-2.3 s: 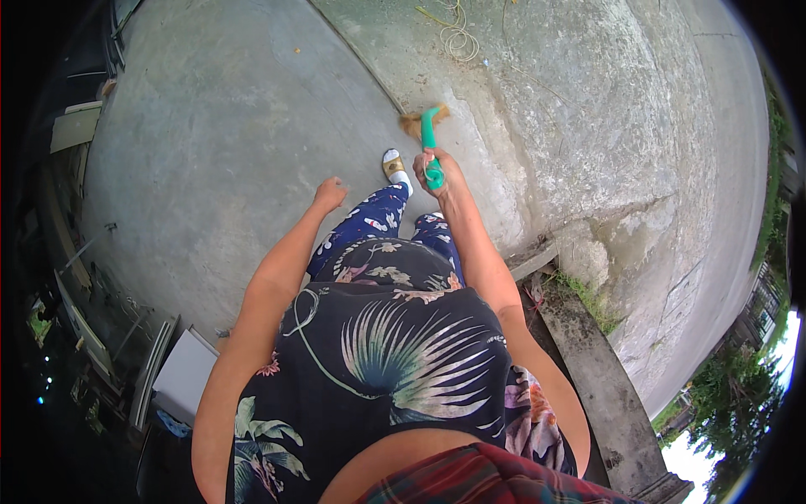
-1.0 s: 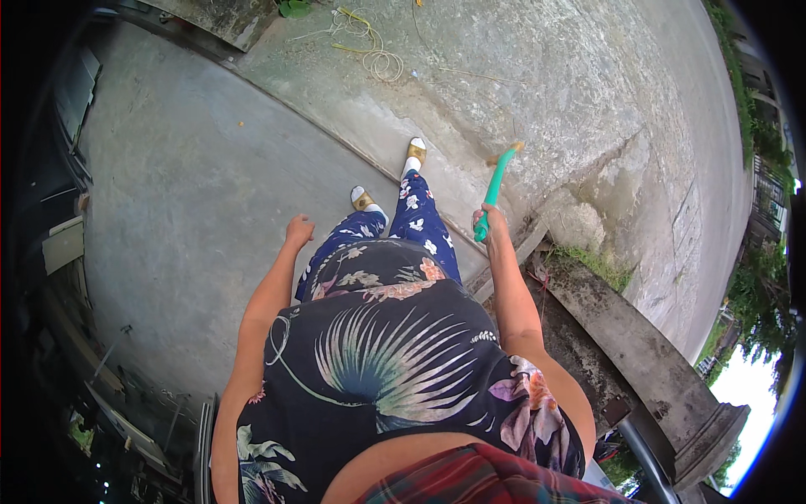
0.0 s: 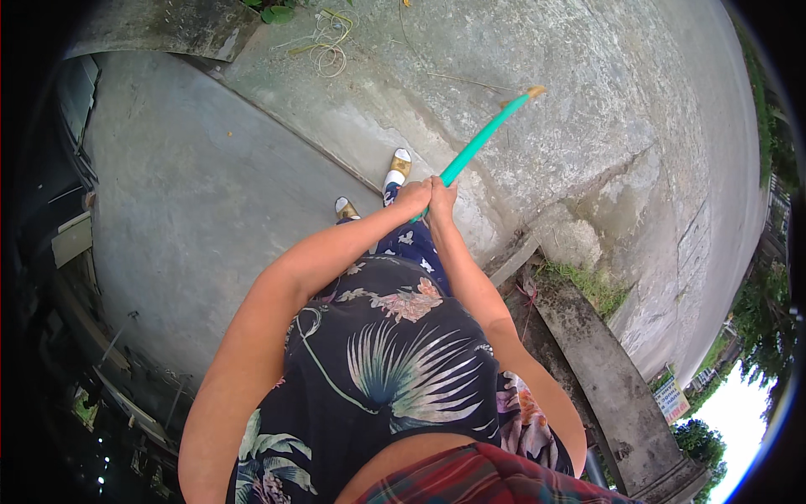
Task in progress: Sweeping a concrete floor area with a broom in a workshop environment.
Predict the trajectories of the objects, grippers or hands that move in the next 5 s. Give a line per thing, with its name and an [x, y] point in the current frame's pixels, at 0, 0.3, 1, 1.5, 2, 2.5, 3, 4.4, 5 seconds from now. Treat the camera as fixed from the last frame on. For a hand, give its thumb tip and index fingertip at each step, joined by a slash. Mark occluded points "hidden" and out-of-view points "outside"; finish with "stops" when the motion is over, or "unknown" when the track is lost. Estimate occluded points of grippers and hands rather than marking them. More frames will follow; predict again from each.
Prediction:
green-handled straw broom: [472, 149] [469, 149] [418, 139] [354, 98] [312, 87] [283, 41] [276, 30] outside outside
left hand: [434, 182]/[423, 191] [451, 163]/[442, 179] [399, 176]/[400, 189] [375, 155]/[369, 154] [295, 82]/[294, 93] [298, 92]/[282, 80] [277, 48]/[283, 49] [313, 53]/[319, 60] [311, 76]/[316, 83]
right hand: [434, 176]/[437, 179] [446, 162]/[443, 166] [394, 169]/[393, 171] [366, 142]/[368, 148] [303, 87]/[295, 95] [297, 77]/[301, 82] [285, 49]/[285, 58] outside outside

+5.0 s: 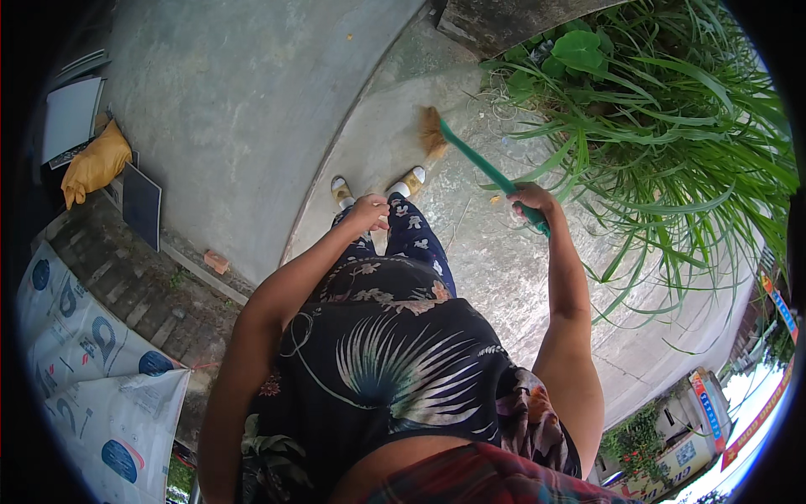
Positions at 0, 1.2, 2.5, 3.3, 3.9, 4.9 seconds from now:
green-handled straw broom: [480, 164] [420, 125] [427, 96] [524, 136] [524, 200] [491, 141]
left hand: [388, 211]/[385, 203] [371, 205]/[369, 200] [365, 196]/[363, 192] [371, 193]/[369, 187] [375, 195]/[373, 189] [367, 135]/[367, 131]
right hand: [509, 197]/[509, 198] [433, 155]/[435, 156] [442, 117]/[444, 123] [542, 172]/[541, 173] [520, 254]/[523, 245] [469, 159]/[468, 161]

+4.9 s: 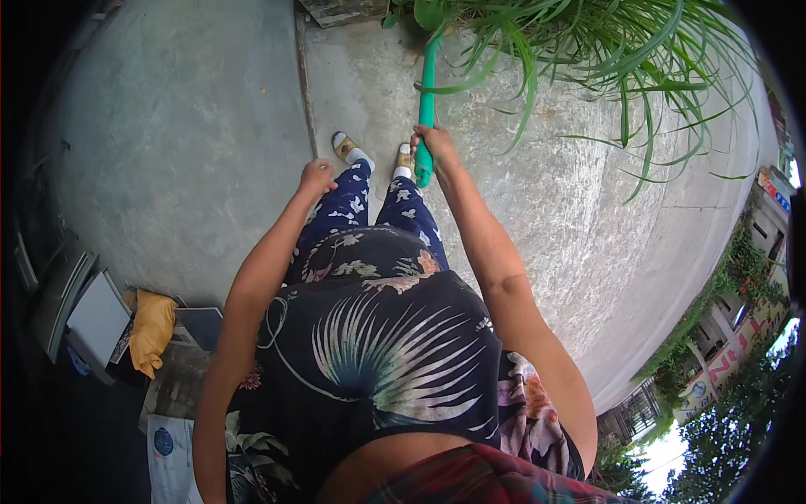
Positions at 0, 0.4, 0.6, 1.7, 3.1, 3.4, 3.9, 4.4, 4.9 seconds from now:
green-handled straw broom: [427, 101] [467, 193] [453, 197] [327, 89] [200, 202] [164, 237] [155, 204] [133, 214] [120, 228]
left hand: [331, 168]/[330, 163] [323, 161]/[323, 157] [314, 154]/[313, 150] [323, 174]/[323, 174] [235, 245]/[242, 237] [176, 234]/[190, 220] [149, 194]/[159, 182] [137, 219]/[141, 215] [117, 219]/[121, 218]
right hand: [420, 129]/[421, 131] [456, 223]/[457, 229] [449, 178]/[451, 180] [365, 91]/[371, 94] [216, 194]/[223, 194] [187, 224]/[195, 220] [163, 189]/[170, 187] [152, 215]/[158, 210] [137, 212]/[143, 208]

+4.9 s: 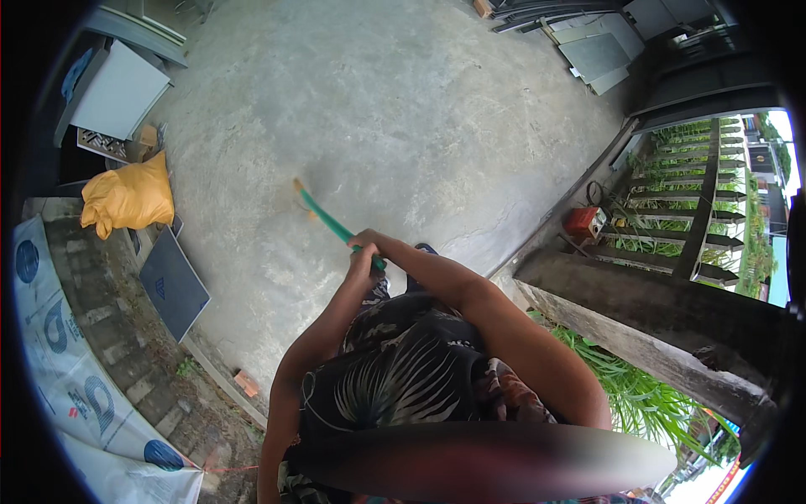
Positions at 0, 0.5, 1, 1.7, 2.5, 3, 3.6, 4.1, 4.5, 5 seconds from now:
green-handled straw broom: [331, 223] [467, 163] [441, 85] [377, 12] outside outside outside outside outside hidden
left hand: [375, 249]/[375, 252] [441, 183]/[438, 185] [446, 119]/[441, 115] [373, 25]/[374, 28] outside outside outside outside outside outside
right hand: [356, 242]/[362, 248] [436, 176]/[433, 186] [430, 108]/[427, 118] [366, 32]/[365, 39] outside outside outside outside outside unknown

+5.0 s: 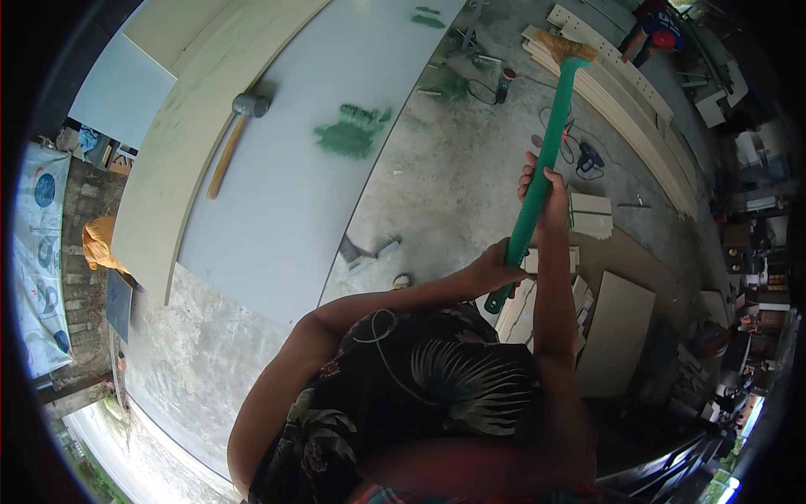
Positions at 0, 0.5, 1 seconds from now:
green-handled straw broom: [550, 151] [569, 68] [565, 17]
left hand: [525, 274]/[526, 255] [586, 166]/[567, 148] [595, 97]/[578, 85]
right hand: [548, 168]/[534, 156] [562, 84]/[563, 86] [569, 36]/[562, 35]

